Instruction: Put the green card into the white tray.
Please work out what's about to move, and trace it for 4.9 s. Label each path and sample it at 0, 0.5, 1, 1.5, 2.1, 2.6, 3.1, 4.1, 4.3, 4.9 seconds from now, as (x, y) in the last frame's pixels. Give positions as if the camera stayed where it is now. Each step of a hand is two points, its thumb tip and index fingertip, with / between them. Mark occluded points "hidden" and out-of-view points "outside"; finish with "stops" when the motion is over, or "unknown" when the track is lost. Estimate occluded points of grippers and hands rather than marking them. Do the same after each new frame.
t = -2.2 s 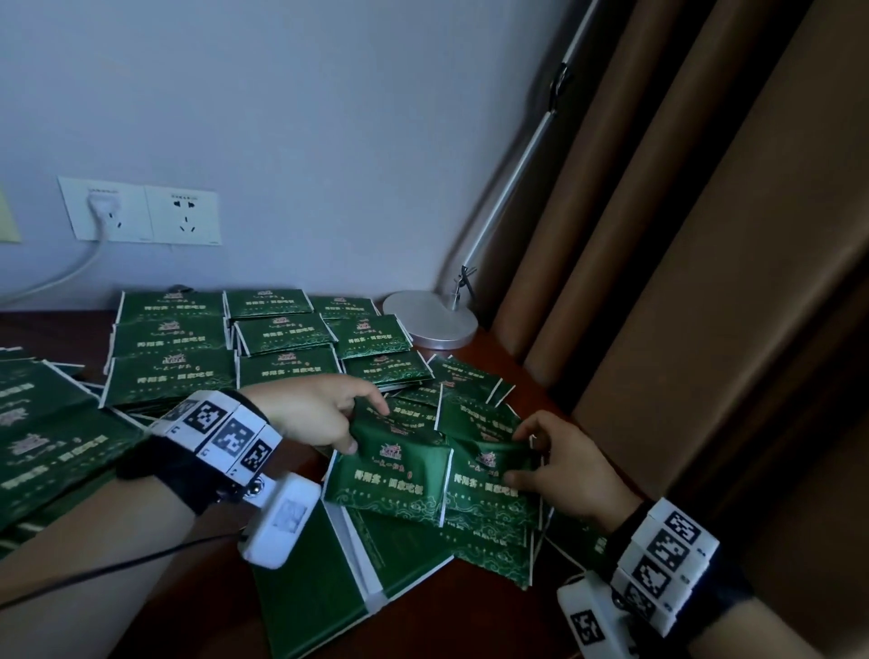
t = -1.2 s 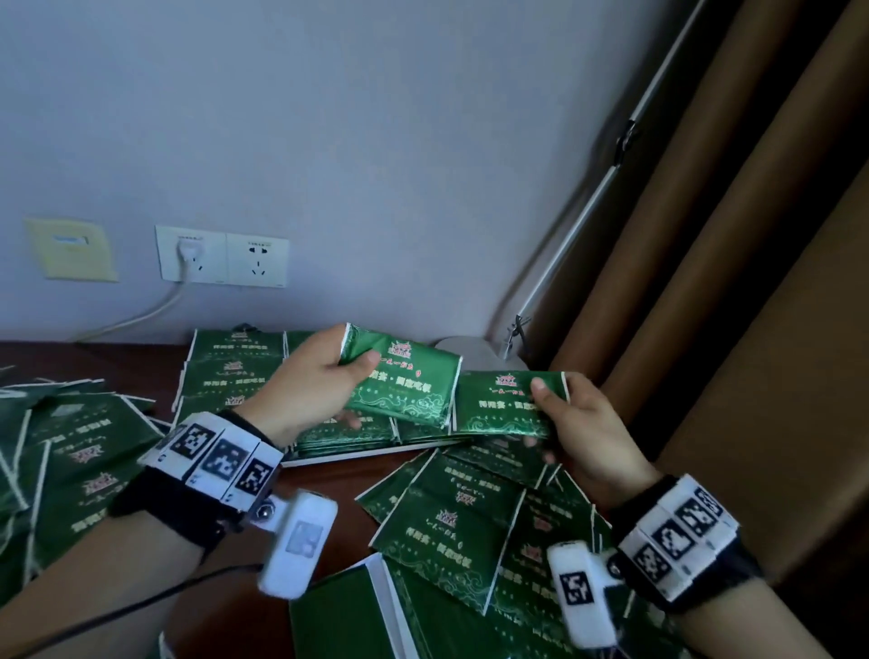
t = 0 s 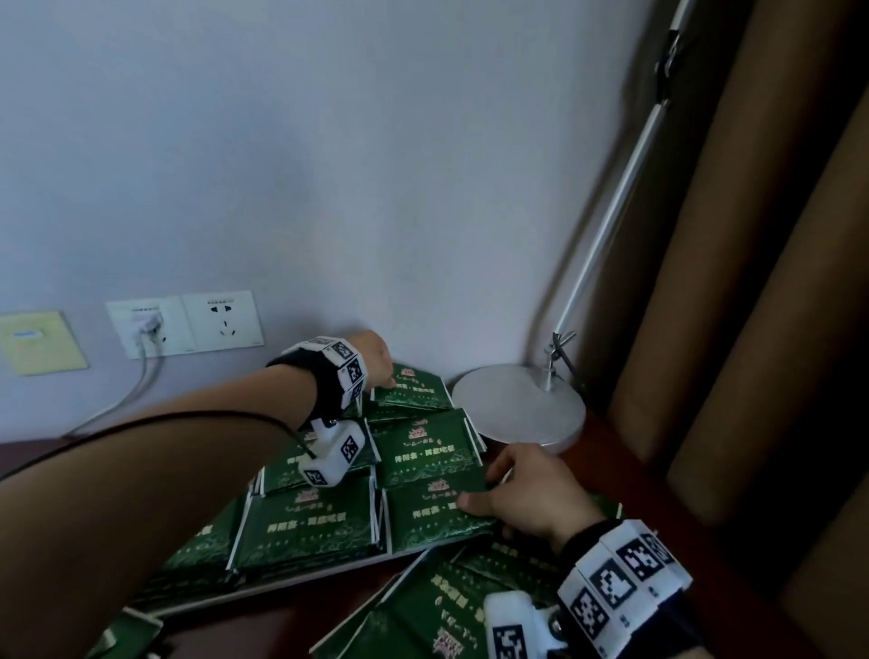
green card: (410, 389) (427, 395) (425, 397) (432, 393) (425, 388) (410, 394) (418, 396) (399, 403) stops
green card: (434, 618) (434, 618) (434, 618) (434, 618) (434, 618) (434, 618) (434, 618) (434, 618) (434, 618) outside
left hand: (398, 383)/(387, 380) (415, 418)/(423, 394) (435, 428)/(431, 401) (433, 433)/(438, 395) (437, 466)/(444, 400) (431, 392)/(434, 376) (394, 416)/(386, 403) (410, 636)/(409, 582) outside/(416, 595) outside/(445, 605)
right hand: (452, 504)/(489, 481) (457, 552)/(480, 492) (455, 544)/(471, 491) (466, 538)/(469, 487) (464, 538)/(468, 487) (462, 541)/(476, 493) (465, 536)/(479, 494) (479, 587)/(520, 548) outside outside

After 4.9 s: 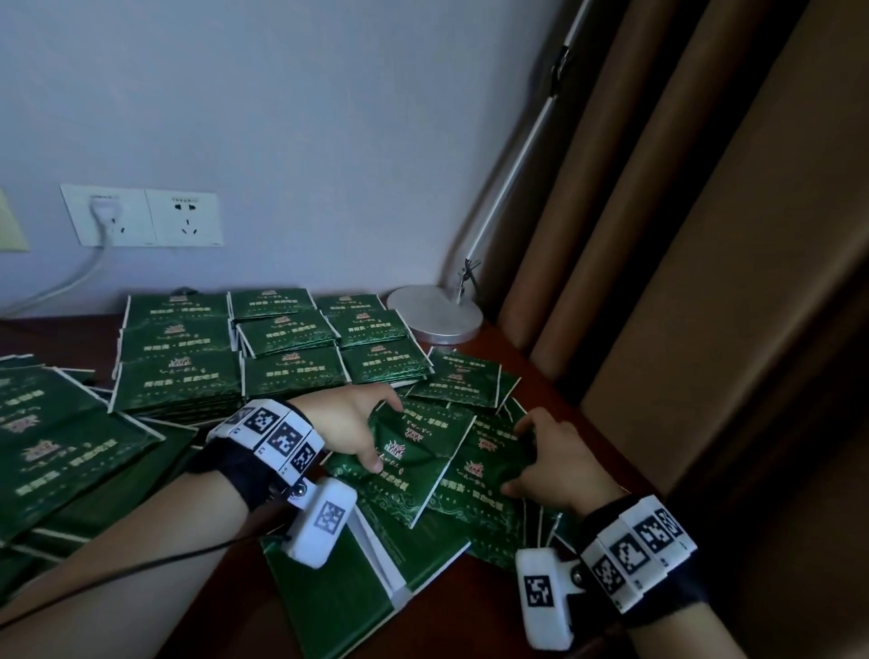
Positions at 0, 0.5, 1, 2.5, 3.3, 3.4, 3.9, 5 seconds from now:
green card: (407, 455) (395, 445) (389, 371) (374, 354) (386, 365) (383, 365) (338, 292) (351, 304)
green card: (482, 476) (472, 468) (474, 412) (430, 358) (449, 367) (446, 367) (444, 306) (385, 358)
left hand: (376, 475)/(401, 410) (376, 444)/(414, 407) (378, 365)/(378, 361) (349, 319)/(383, 307) (367, 321)/(376, 318) (366, 319)/(372, 320) (324, 288)/(321, 247) (336, 300)/(337, 289)
right hand: (499, 492)/(511, 433) (501, 468)/(498, 420) (514, 382)/(511, 383) (399, 339)/(400, 346) (432, 333)/(431, 345) (429, 331)/(425, 344) (460, 316)/(476, 288) (404, 343)/(424, 339)

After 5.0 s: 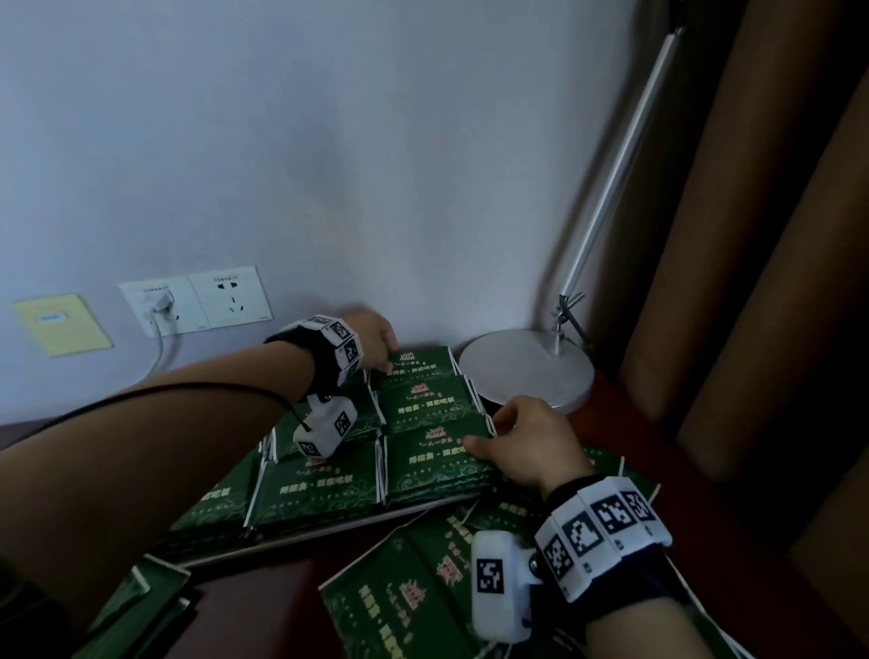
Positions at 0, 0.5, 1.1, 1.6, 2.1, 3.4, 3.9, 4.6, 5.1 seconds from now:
green card: (401, 598) (401, 598) (426, 629) outside (408, 639) (334, 407) (347, 414) (319, 415) (319, 415)
green card: outside outside outside outside outside (446, 383) (423, 394) stops
left hand: (392, 367)/(393, 352) (383, 600)/(384, 556) outside/(429, 551) (403, 652)/(445, 582) (389, 602)/(410, 550) (309, 402)/(316, 373) (338, 444)/(342, 392) outside outside
right hand: (460, 437)/(494, 424) (448, 427)/(486, 407) outside outside outside (455, 364)/(455, 356) (441, 410)/(443, 373) (473, 588)/(496, 550) outside

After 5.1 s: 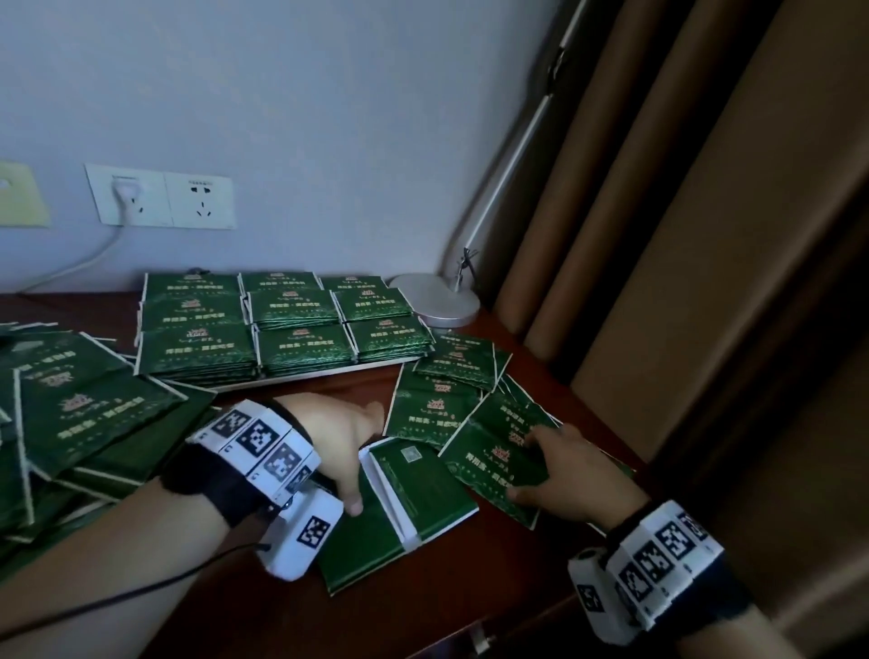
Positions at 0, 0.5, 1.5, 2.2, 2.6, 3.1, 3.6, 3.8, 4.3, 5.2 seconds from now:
green card: (394, 510) (383, 476) (358, 467) (184, 318) (201, 333) stops
green card: (500, 455) (500, 460) (493, 383) (304, 328) (300, 337) stops
green card: (432, 410) (432, 410) (432, 410) (432, 410) (432, 410) (432, 410) (432, 410) (436, 412) (396, 435) (398, 439)
green card: (565, 482) (565, 482) (565, 482) (565, 482) (565, 482) (565, 482) (565, 482) (565, 482) (552, 516) (581, 445)
left hand: (357, 513)/(383, 425) (353, 474)/(380, 447) (320, 454)/(354, 416) (146, 333)/(162, 301) (202, 344)/(166, 319) (267, 348)/(253, 323) (442, 426)/(440, 390) (431, 442)/(431, 406) (377, 469)/(378, 400) (353, 471)/(374, 379)
right hand: (503, 498)/(522, 440) (518, 509)/(541, 436) (519, 371)/(525, 364) (327, 317)/(333, 288) (304, 340)/(339, 329) (361, 326)/(386, 312) (504, 432)/(505, 388) (507, 448)/(497, 398) (551, 513)/(529, 445) (568, 403)/(555, 393)

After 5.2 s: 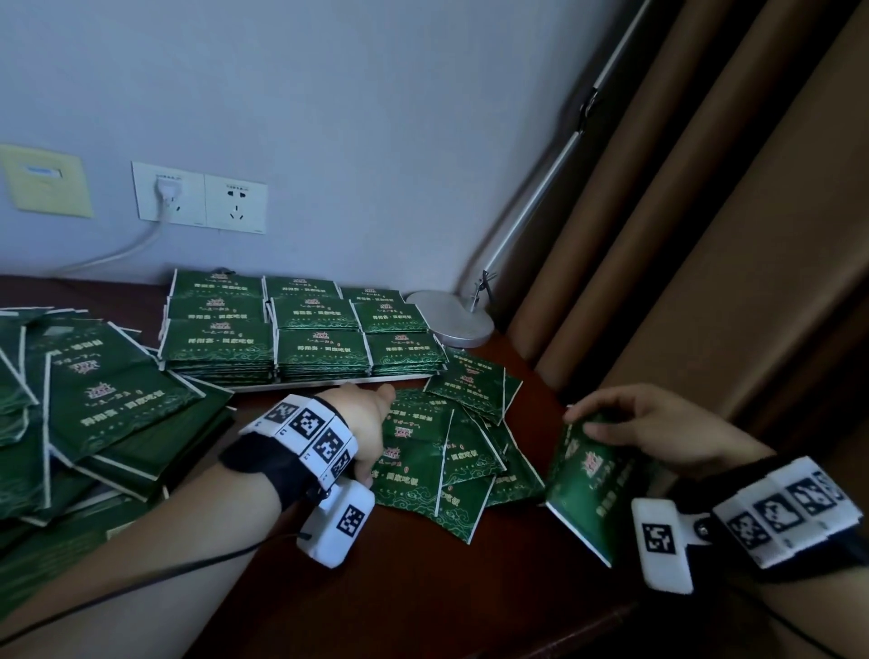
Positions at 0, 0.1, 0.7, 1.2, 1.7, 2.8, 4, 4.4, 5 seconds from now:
green card: (405, 455) (404, 455) (403, 447) (382, 433) (330, 343) (332, 340) (318, 342) stops
green card: (595, 482) (569, 462) (499, 422) (441, 336) (443, 312) (403, 340) stops
green card: (468, 446) (468, 446) (468, 446) (468, 446) (468, 446) (468, 446) (454, 432) (446, 426) (434, 435)
left hand: (360, 485)/(387, 393) (361, 485)/(382, 390) (379, 461)/(414, 383) (369, 414)/(374, 392) (332, 322)/(328, 307) (323, 371)/(328, 331) (426, 462)/(432, 405) (406, 439)/(429, 388) (392, 440)/(427, 404)
right hand: (581, 437)/(568, 425) (577, 441)/(555, 404) (505, 413)/(523, 410) (450, 299)/(449, 317) (461, 300)/(466, 290) (421, 364)/(419, 328) (481, 399)/(503, 369) (487, 408)/(509, 375) (498, 392)/(487, 362)

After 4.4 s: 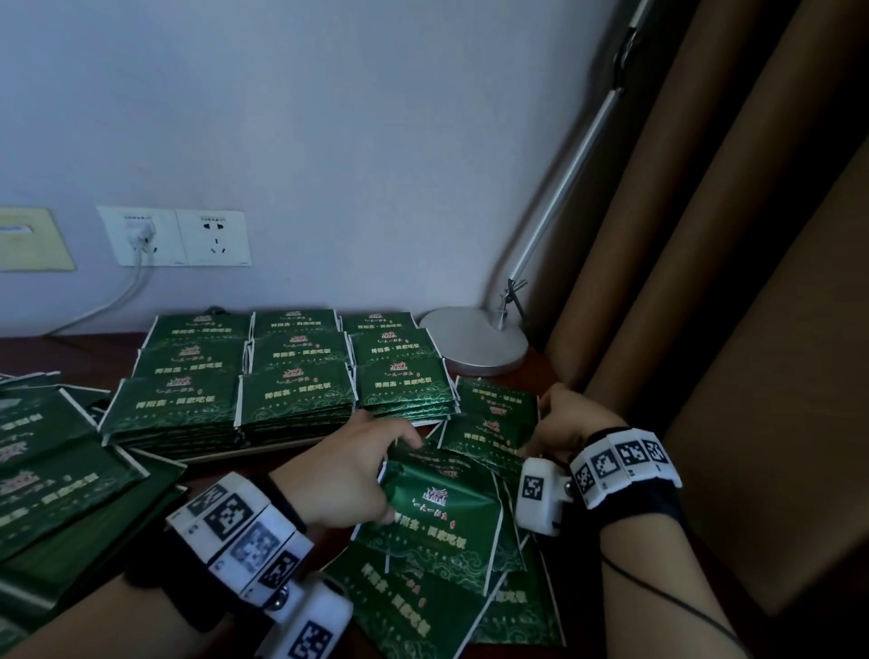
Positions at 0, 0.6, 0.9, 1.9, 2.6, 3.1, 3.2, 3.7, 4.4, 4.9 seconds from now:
green card: (437, 514) (426, 527) (425, 501) (302, 314) (308, 342) stops
green card: (489, 432) (498, 427) (516, 418) (417, 294) (398, 338) stops
green card: hidden hidden (440, 473) (440, 473) (440, 473) (440, 473) (451, 508) (444, 506) (456, 467) (414, 393)
green card: (496, 401) (496, 401) (496, 401) (496, 401) (496, 401) (496, 401) (475, 416) (473, 418) (478, 347) (476, 337)
left hand: (394, 521)/(425, 448) (377, 522)/(420, 473) (388, 488)/(410, 455) (264, 312)/(279, 295) (291, 357)/(260, 323) (442, 536)/(434, 466) (424, 555)/(428, 460) (405, 539)/(438, 451) (429, 458)/(424, 449) (403, 380)/(404, 370)
right hand: (513, 462)/(544, 413) (528, 440)/(511, 400) (543, 422)/(528, 382) (446, 309)/(438, 303) (423, 329)/(446, 331) (497, 400)/(525, 394) (497, 420)/(526, 409) (505, 440)/(532, 425) (515, 340)/(514, 324) (507, 337)/(505, 337)

